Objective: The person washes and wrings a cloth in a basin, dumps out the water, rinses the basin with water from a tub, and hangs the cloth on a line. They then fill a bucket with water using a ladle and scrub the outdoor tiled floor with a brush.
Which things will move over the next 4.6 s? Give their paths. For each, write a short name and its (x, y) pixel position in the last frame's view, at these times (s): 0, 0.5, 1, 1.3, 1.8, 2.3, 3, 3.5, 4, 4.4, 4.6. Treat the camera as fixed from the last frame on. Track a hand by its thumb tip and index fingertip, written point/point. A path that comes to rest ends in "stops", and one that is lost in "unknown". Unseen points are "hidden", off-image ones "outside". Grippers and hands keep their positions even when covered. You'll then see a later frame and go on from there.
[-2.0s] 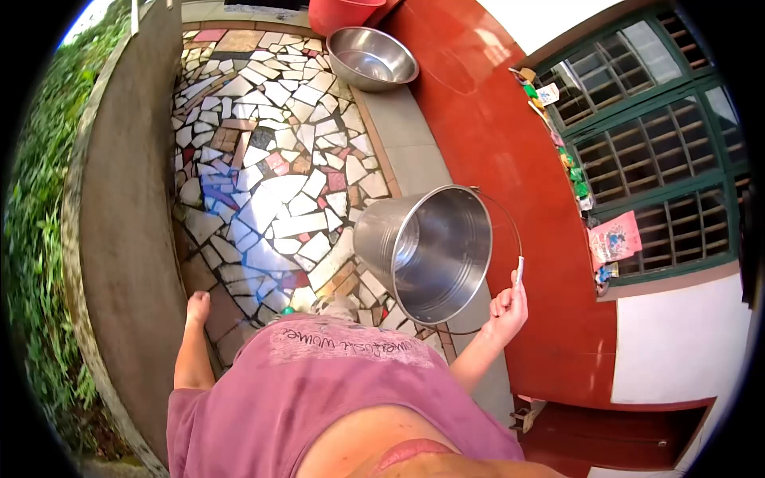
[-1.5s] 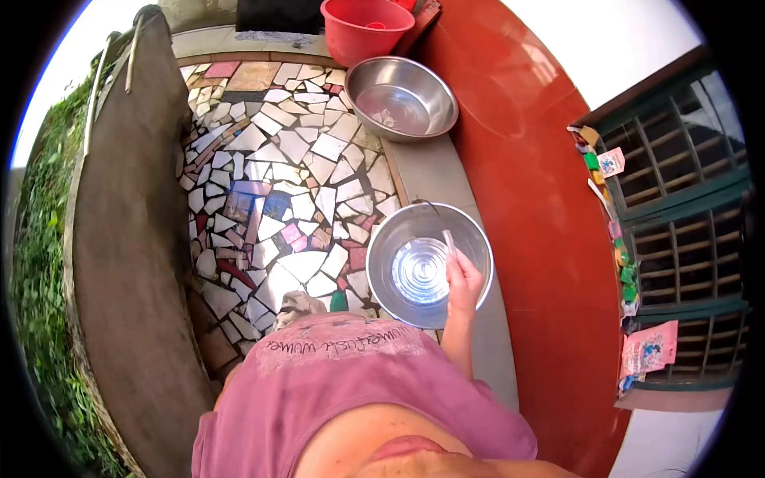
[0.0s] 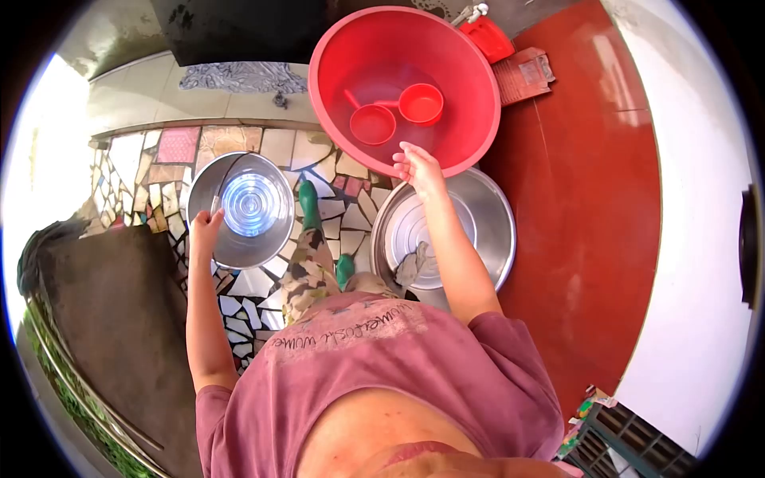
steel bucket: (241, 210) (255, 163) (253, 168) stops
large red ladle: (372, 124) (372, 124) (362, 120) (354, 116) (352, 86) (352, 86) (355, 94) (358, 85) (313, 45) (234, 73) (217, 87)
left hand: (222, 210)/(213, 225) (238, 167)/(238, 171) (223, 180)/(217, 183) (231, 201)/(221, 202) (260, 207)/(256, 206) (264, 211)/(263, 213) (264, 218)/(265, 221) (273, 187)/(274, 191) (266, 139)/(270, 142) (252, 139)/(256, 137) (241, 145)/(245, 143)
right hand: (406, 147)/(401, 145) (363, 123)/(364, 117) (363, 101)/(362, 98) (372, 109)/(374, 103) (485, 9)/(502, 13) (482, 17)/(486, 21) (380, 107)/(384, 114) (374, 112)/(373, 116) (359, 80)/(356, 86) (292, 97)/(292, 100) (271, 110)/(277, 96)

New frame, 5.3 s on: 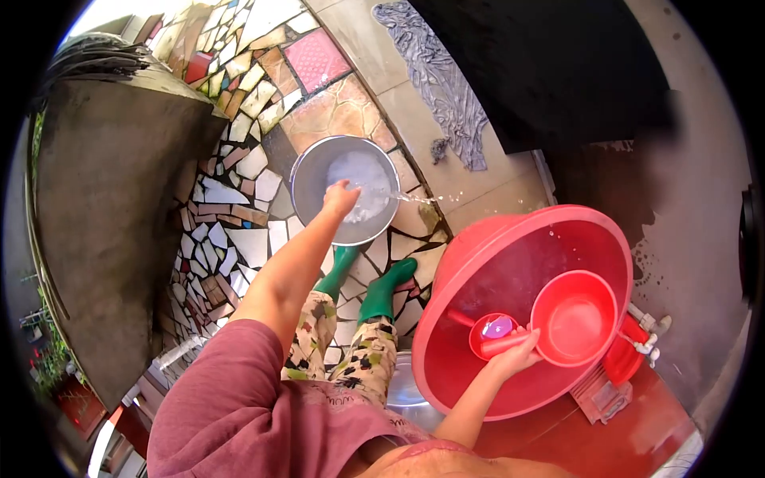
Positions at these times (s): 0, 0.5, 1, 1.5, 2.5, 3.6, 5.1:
large red ladle: (574, 318) (532, 265) (533, 273) (495, 315) (541, 285) (537, 256) (550, 298)
left hand: (358, 191)/(347, 182) (326, 232)/(317, 220) (346, 243)/(339, 235) (363, 217)/(361, 220) (316, 222)/(309, 217) (479, 273)/(472, 242) (334, 216)/(329, 214)
right hand: (537, 327)/(541, 329) (502, 277)/(525, 293) (509, 300)/(501, 295) (485, 366)/(481, 356) (515, 314)/(541, 319) (505, 276)/(499, 273) (522, 323)/(534, 326)

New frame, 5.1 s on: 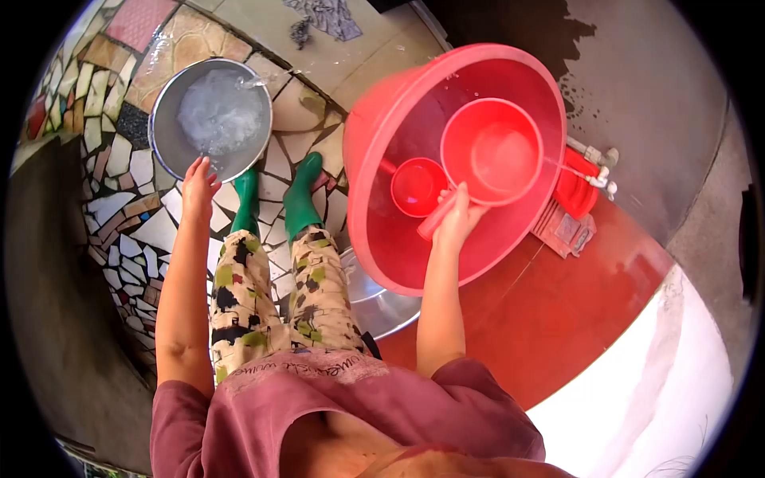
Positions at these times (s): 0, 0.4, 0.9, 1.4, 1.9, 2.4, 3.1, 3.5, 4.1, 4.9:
large red ladle: (491, 152) (441, 125) (409, 108) (472, 163) (356, 159) (204, 163) (221, 195) (247, 188) (323, 248) (453, 224)
small red ladle: (420, 186) (420, 186) (420, 186) (420, 186) (420, 186) (420, 186) (420, 186) (435, 146) (524, 305) hidden
left hand: (205, 159)/(201, 158) (221, 183)/(216, 184) (242, 186)/(238, 187) (279, 168)/(276, 166) (259, 185)/(290, 185) (231, 165)/(246, 155) (240, 206)/(256, 208) (264, 206)/(277, 206) (344, 242)/(351, 232) (432, 240)/(436, 225)
right hand: (461, 184)/(476, 182) (420, 138)/(447, 156) (396, 129)/(387, 128) (460, 208)/(448, 209) (354, 233)/(399, 203) (237, 250)/(255, 193) (411, 128)/(389, 121) (424, 157)/(413, 154) (485, 316)/(484, 305) (454, 313)/(467, 302)

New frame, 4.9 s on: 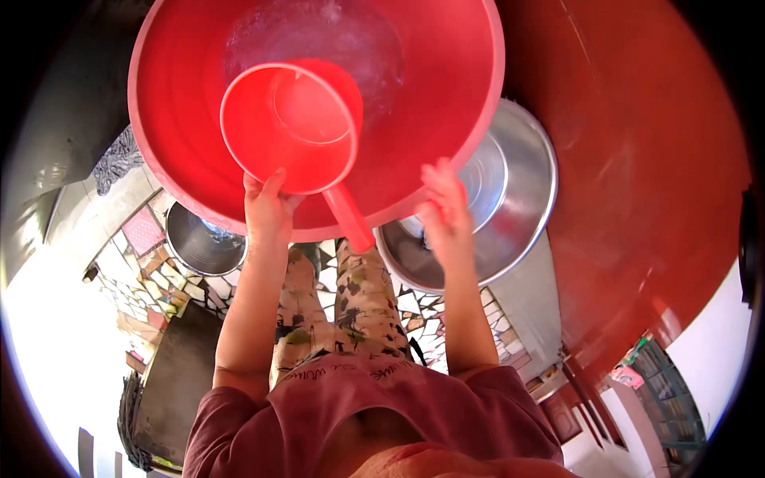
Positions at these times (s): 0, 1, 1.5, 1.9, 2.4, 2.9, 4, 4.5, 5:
large red ladle: (292, 127) (307, 92) (246, 141) (181, 213) (140, 218) (356, 77) (185, 153) (159, 215) (179, 113)
left hand: (280, 170)/(271, 155) (223, 265)/(227, 258) (192, 242)/(202, 233) (187, 246)/(189, 242) (191, 254)/(196, 250) (242, 285)/(238, 287) (205, 246)/(214, 243) (188, 242)/(192, 235) (215, 257)/(219, 257)
right hand: (422, 203)/(446, 166) (314, 115)/(317, 116) (260, 193)/(266, 194) (195, 267)/(195, 242) (166, 274)/(141, 257) (353, 102)/(379, 89) (196, 209)/(202, 196) (171, 266)/(158, 231) (198, 185)/(205, 164)

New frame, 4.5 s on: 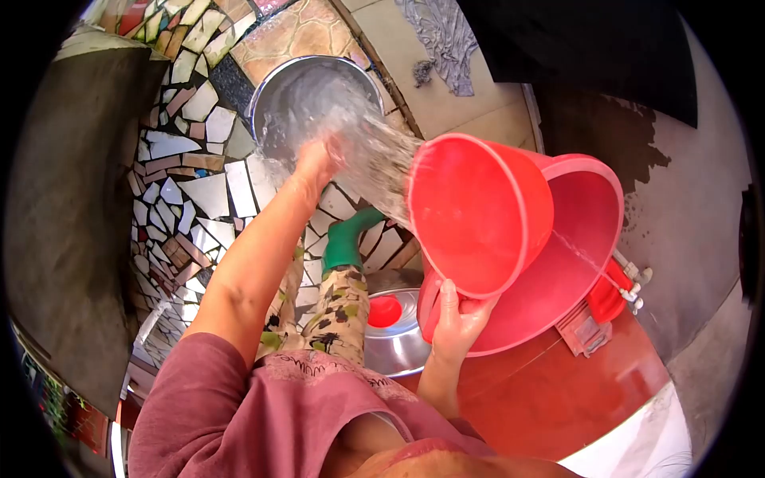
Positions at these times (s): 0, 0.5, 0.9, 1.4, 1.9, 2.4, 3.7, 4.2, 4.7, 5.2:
steel bucket: (317, 117) (317, 117) (317, 117) (317, 117) (317, 117) (317, 117) (317, 117) (319, 103) (345, 105) (348, 146)
large red ladle: (478, 215) (557, 260) (472, 249) (477, 205) (519, 266) (468, 209) (326, 121) (319, 118) stops
dark grey scouring pad: (423, 73) (423, 73) (423, 73) (423, 73) (423, 73) (423, 73) (423, 73) (413, 74) (396, 215) (262, 357)
left hand: (334, 128)/(341, 132) (300, 156)/(291, 151) (245, 193)/(237, 185) (252, 217)/(245, 212) (258, 216)/(253, 210) (236, 203)/(233, 197) (300, 147)/(288, 131) (275, 79)/(267, 72) (288, 87)/(292, 105) (332, 116)/(321, 127)
right hand: (454, 281)/(495, 263) (508, 285)/(519, 286) (458, 252)/(461, 256) (462, 228)/(454, 222) (501, 323)/(503, 308) (442, 282)/(499, 265) (357, 99)/(364, 94) (404, 80)/(417, 71) (390, 212)/(404, 211) (259, 349)/(268, 350)

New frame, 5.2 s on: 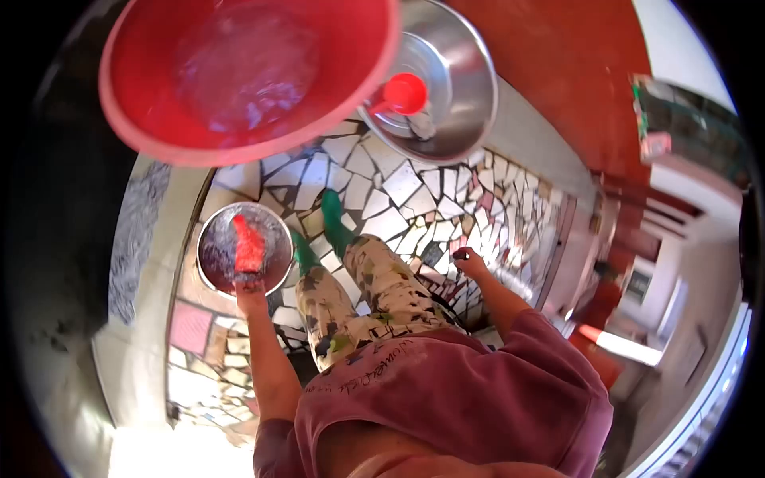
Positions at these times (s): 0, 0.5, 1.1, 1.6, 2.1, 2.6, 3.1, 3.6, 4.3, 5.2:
steel bucket: (245, 250) (258, 253) (335, 230) (459, 237) (526, 234) (556, 234) (572, 236) (568, 233) (559, 227) (559, 227)
large red ladle: (247, 247) (247, 247) (247, 247) (247, 247) (247, 247) (247, 247) (247, 247) (247, 247) (247, 247) (558, 224)
dark grey scouring pad: (460, 255) (436, 380) (412, 416) (441, 386) (524, 348) (528, 339) (551, 327) (568, 315) (570, 277) (567, 255)
left hand: (232, 278)/(242, 284) (231, 249)/(245, 256) (329, 221)/(336, 236) (487, 220)/(489, 233) (545, 228)/(547, 235) (572, 230)/(574, 233) (583, 236)/(583, 239) (578, 232)/(579, 235) (574, 225)/(575, 221) (560, 230)/(558, 229)
right hand: (451, 259)/(455, 247) (438, 375)/(440, 371) (414, 413)/(413, 410) (448, 385)/(444, 384) (527, 347)/(526, 347) (532, 336)/(530, 336) (553, 325)/(551, 326) (570, 313)/(568, 313) (571, 277)/(570, 276) (569, 255)/(567, 253)

